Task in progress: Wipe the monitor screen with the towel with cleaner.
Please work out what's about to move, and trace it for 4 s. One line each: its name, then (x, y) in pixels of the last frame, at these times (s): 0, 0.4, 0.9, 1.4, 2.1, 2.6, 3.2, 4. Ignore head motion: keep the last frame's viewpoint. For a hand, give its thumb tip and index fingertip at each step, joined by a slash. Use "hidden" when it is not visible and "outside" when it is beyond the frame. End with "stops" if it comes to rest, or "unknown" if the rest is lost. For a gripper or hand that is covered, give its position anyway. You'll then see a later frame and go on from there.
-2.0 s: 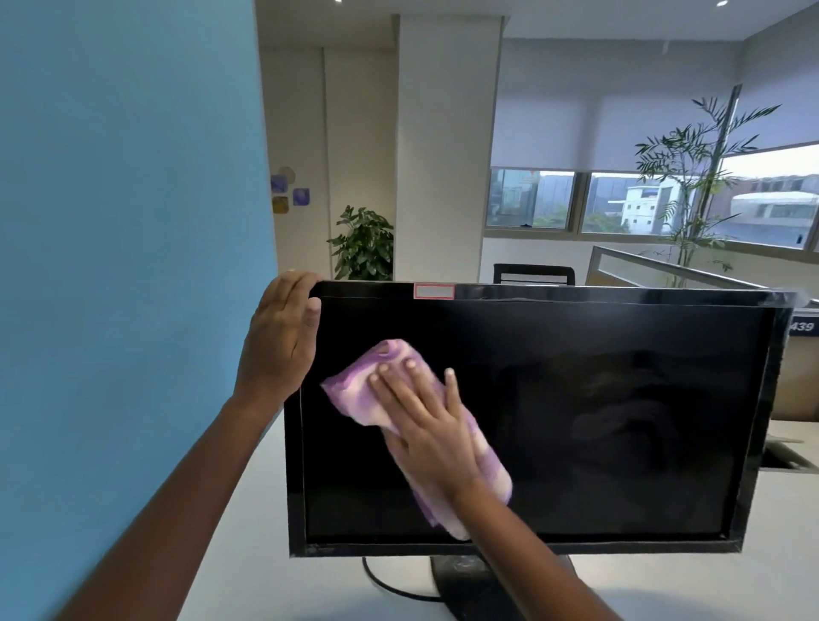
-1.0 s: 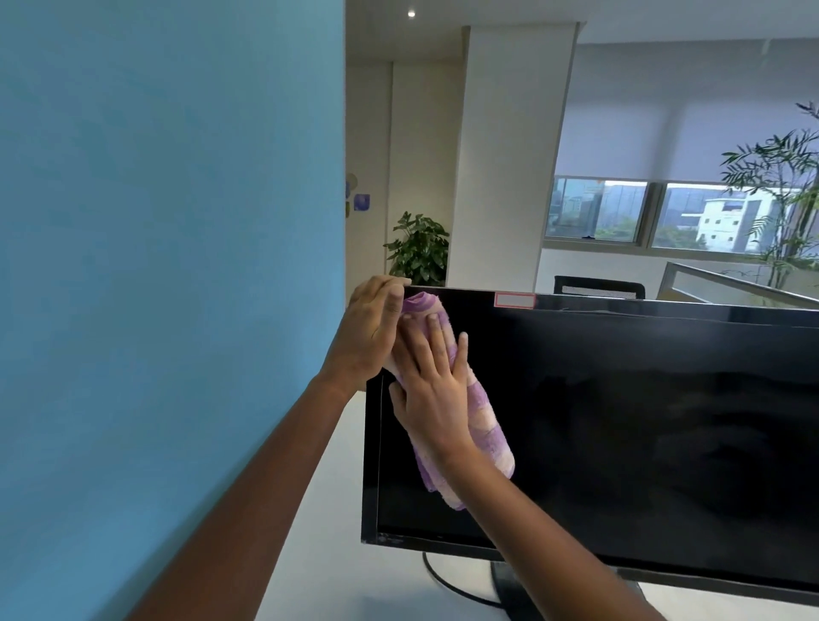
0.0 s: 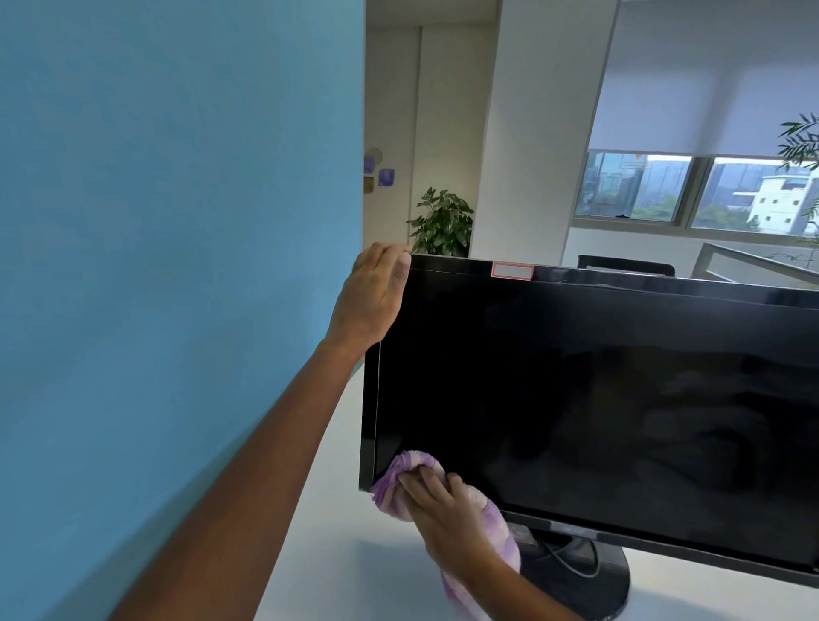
purple patterned towel: (461, 519) (537, 543) (568, 424) (505, 375) (773, 403) (617, 413) (730, 438) (605, 527)
left hand: (401, 257)/(409, 253) (410, 257)/(410, 254) (464, 249)/(450, 260) (484, 244)/(467, 258) (496, 258)/(472, 261) (641, 298)/(578, 259) (609, 297)/(583, 260) (525, 297)/(511, 253)
right hand: (433, 556)/(413, 509) (527, 583)/(504, 530) (572, 409)/(560, 365) (464, 361)/(464, 313) (773, 367)/outside (594, 389)/(632, 350) (702, 419)/(714, 369) (606, 490)/(658, 506)

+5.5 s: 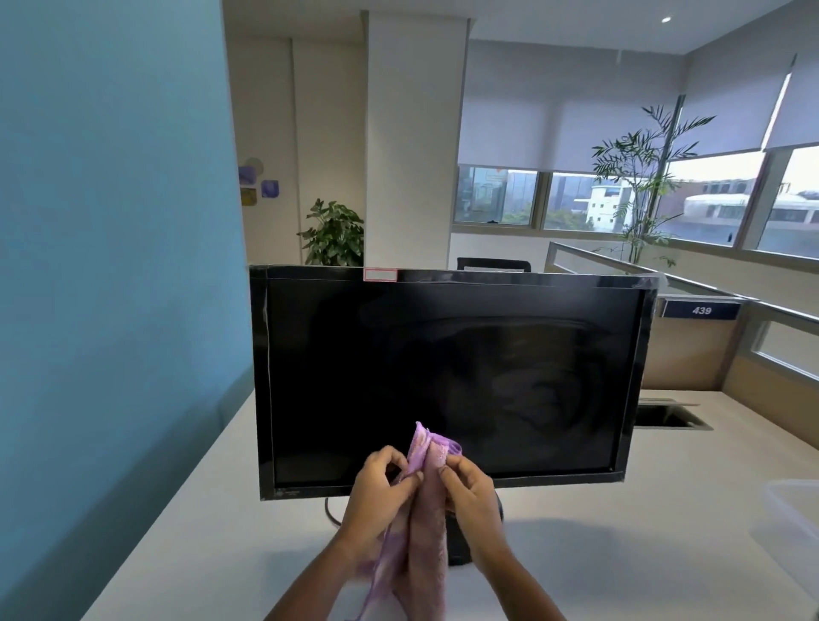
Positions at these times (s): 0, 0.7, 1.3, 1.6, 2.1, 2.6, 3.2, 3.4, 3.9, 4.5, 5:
purple patterned towel: (420, 525) (516, 490) (568, 557) (561, 554) (554, 568) (570, 549) (596, 516) (621, 474) (625, 351) (545, 339) (360, 343)
left hand: (419, 472)/(411, 471) (458, 426)/(472, 430) (494, 463)/(490, 454) (498, 499)/(503, 497) (494, 575)/(498, 570) (614, 550)/(580, 498) (564, 435)/(571, 452) (622, 415)/(621, 407) (618, 312)/(612, 298) (424, 263)/(402, 267) (315, 272)/(317, 263)
right hand: (439, 469)/(425, 468) (587, 440)/(577, 449) (628, 470)/(618, 472) (629, 512)/(622, 508) (618, 571)/(620, 562) (586, 496)/(576, 502) (603, 432)/(591, 422) (608, 395)/(605, 379) (615, 353)/(651, 315) (514, 326)/(549, 297) (307, 349)/(321, 307)

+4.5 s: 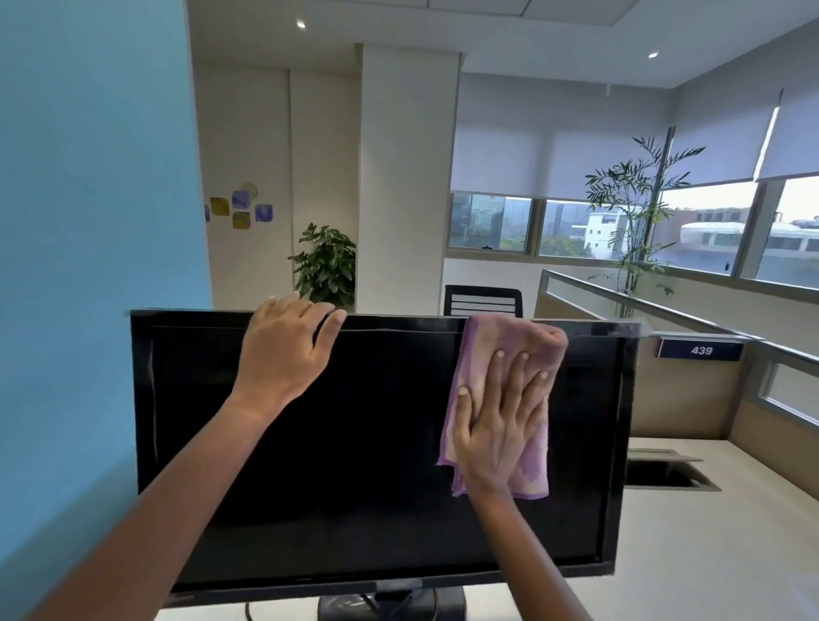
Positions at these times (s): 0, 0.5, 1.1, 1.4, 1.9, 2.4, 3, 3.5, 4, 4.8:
purple patterned towel: (503, 403) (273, 406) (271, 550) (317, 498) (435, 415) (429, 559) (583, 435) (502, 546) (514, 550) outside
left hand: (341, 311)/(329, 311) (197, 322)/(221, 306) (157, 462)/(140, 414) (191, 492)/(164, 456) (317, 419)/(292, 374) (388, 358)/(368, 306) (420, 345)/(395, 317) (420, 347)/(394, 316) (415, 350)/(395, 315) (606, 567)/(558, 517)
right hand: (466, 385)/(509, 349) (204, 413)/(225, 360) (239, 609)/(203, 567) (303, 521)/(261, 489) (413, 416)/(425, 366) (444, 570)/(397, 550) (565, 438)/(602, 410) (482, 525)/(524, 540) (503, 523)/(547, 536) (536, 607)/(564, 553)

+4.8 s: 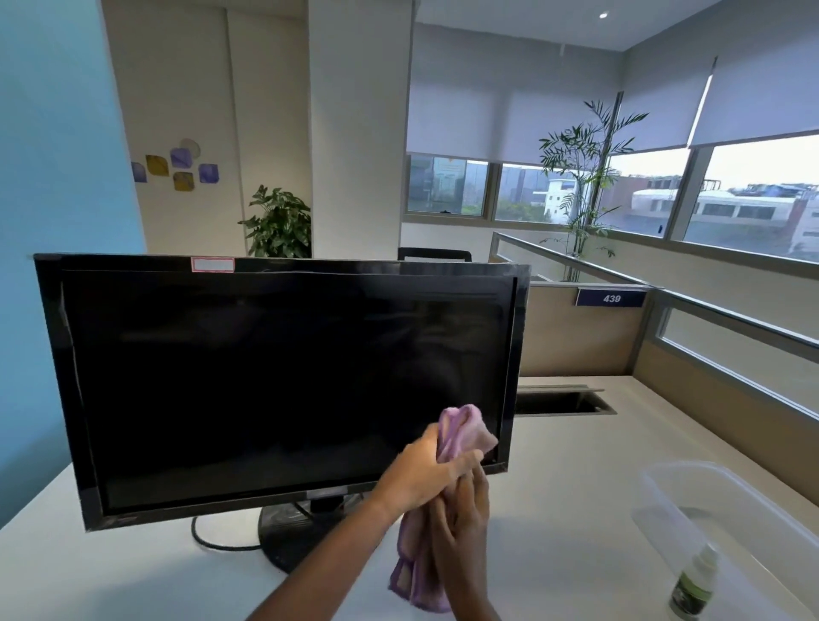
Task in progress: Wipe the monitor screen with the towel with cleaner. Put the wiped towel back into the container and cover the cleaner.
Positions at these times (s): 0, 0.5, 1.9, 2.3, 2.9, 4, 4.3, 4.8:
purple patterned towel: (438, 506) (496, 535) (700, 455) outside (771, 547) (782, 562) stops
small spray bottle with green label: (694, 584) (694, 584) (694, 584) (694, 584) (694, 584) (694, 584) (694, 584) (679, 518)
left hand: (481, 451)/(455, 424) (500, 456)/(514, 456) (636, 387)/(635, 389) (741, 429)/(727, 430) (672, 464)/(667, 462) (681, 478)/(686, 461) (669, 484)/(672, 462) (665, 464)/(685, 478)
right hand: (434, 492)/(460, 452) (519, 451)/(521, 418) (732, 438)/(731, 426) outside (750, 483)/(741, 477) (726, 506)/(707, 493) (717, 549)/(688, 518) (699, 483)/(689, 479)

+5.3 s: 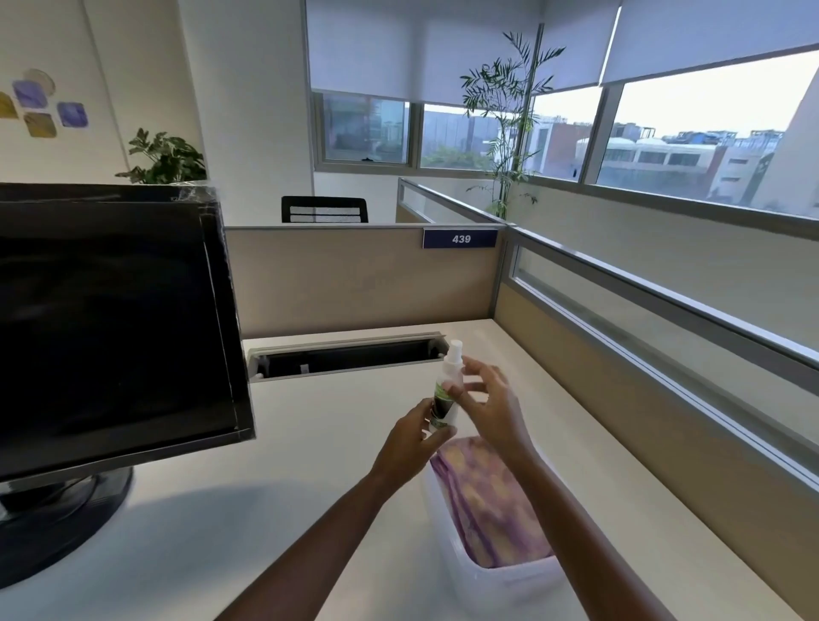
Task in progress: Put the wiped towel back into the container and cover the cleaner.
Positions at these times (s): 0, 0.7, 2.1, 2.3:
small spray bottle with green label: (447, 387) (432, 441) stops
left hand: (454, 425)/(447, 404) (422, 439)/(415, 410) (323, 485)/(320, 457) (276, 491)/(281, 473)
right hand: (446, 382)/(456, 360) (432, 455)/(433, 442) (451, 435)/(434, 422) (445, 419)/(438, 410)

